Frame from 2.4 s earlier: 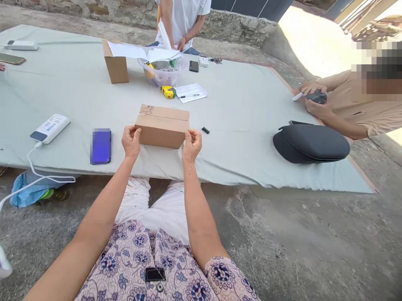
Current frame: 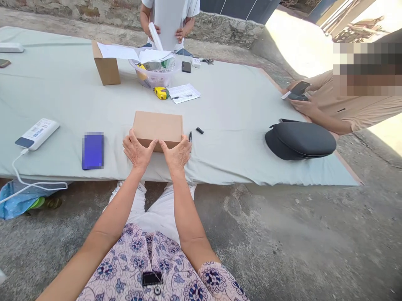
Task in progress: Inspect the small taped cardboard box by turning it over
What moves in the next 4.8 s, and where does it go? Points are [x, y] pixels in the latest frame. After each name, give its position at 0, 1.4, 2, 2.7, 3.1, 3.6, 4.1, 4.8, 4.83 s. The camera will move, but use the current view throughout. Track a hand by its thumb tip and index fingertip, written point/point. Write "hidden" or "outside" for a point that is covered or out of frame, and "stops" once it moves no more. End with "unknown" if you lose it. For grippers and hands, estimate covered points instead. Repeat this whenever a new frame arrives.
left hand: [156, 139]/[132, 129] [133, 148]/[134, 147] [130, 145]/[131, 144] [133, 142]/[128, 137] [134, 136]/[130, 135] [133, 138]/[128, 127] [133, 139]/[129, 125] [135, 136]/[131, 116] [135, 136]/[131, 116]
right hand: [159, 140]/[181, 135] [180, 149]/[179, 150] [178, 152]/[177, 149] [185, 144]/[183, 140] [185, 141]/[182, 138] [184, 143]/[182, 138] [178, 142]/[193, 121] [179, 140]/[186, 119] [179, 140]/[186, 120]

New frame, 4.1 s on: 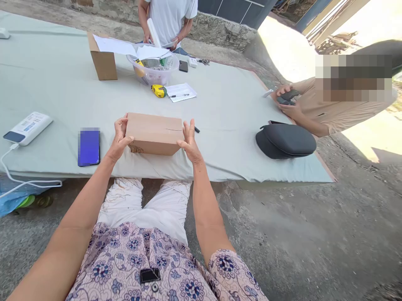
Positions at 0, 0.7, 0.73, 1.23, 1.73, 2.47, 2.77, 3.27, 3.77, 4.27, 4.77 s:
small taped cardboard box: [155, 134] [156, 133] [156, 133] [156, 132] [154, 131] [151, 124] [152, 125] [151, 124] [154, 125] [153, 140] [158, 144]
left hand: [133, 136]/[129, 121] [134, 133]/[129, 112] [134, 133]/[129, 112] [136, 131]/[133, 114] [134, 133]/[134, 120] [131, 140]/[132, 134] [132, 128]/[123, 108] [141, 124]/[137, 106] [144, 129]/[128, 105] [141, 155]/[127, 126] [147, 160]/[131, 133]
right hand: [177, 139]/[191, 119] [178, 138]/[184, 117] [178, 137]/[185, 118] [183, 135]/[182, 124] [178, 144]/[174, 138] [156, 129]/[155, 123] [154, 129]/[153, 123] [171, 126]/[168, 122] [177, 133]/[171, 130] [178, 140]/[182, 124] [166, 131]/[174, 116]

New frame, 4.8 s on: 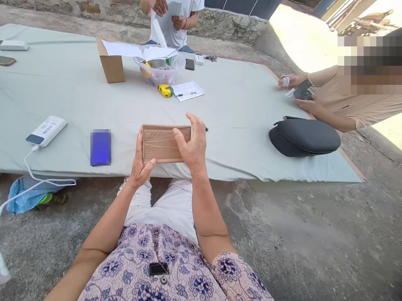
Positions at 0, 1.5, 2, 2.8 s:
black marker pen: hidden [194, 140] [187, 144] [184, 142]
left hand: [156, 160]/[141, 134] [154, 152]/[142, 127] [155, 155]/[142, 131] [150, 152]/[137, 128]
right hand: [174, 130]/[182, 116] [193, 149]/[190, 145] [187, 147]/[191, 144] [185, 145]/[183, 139]

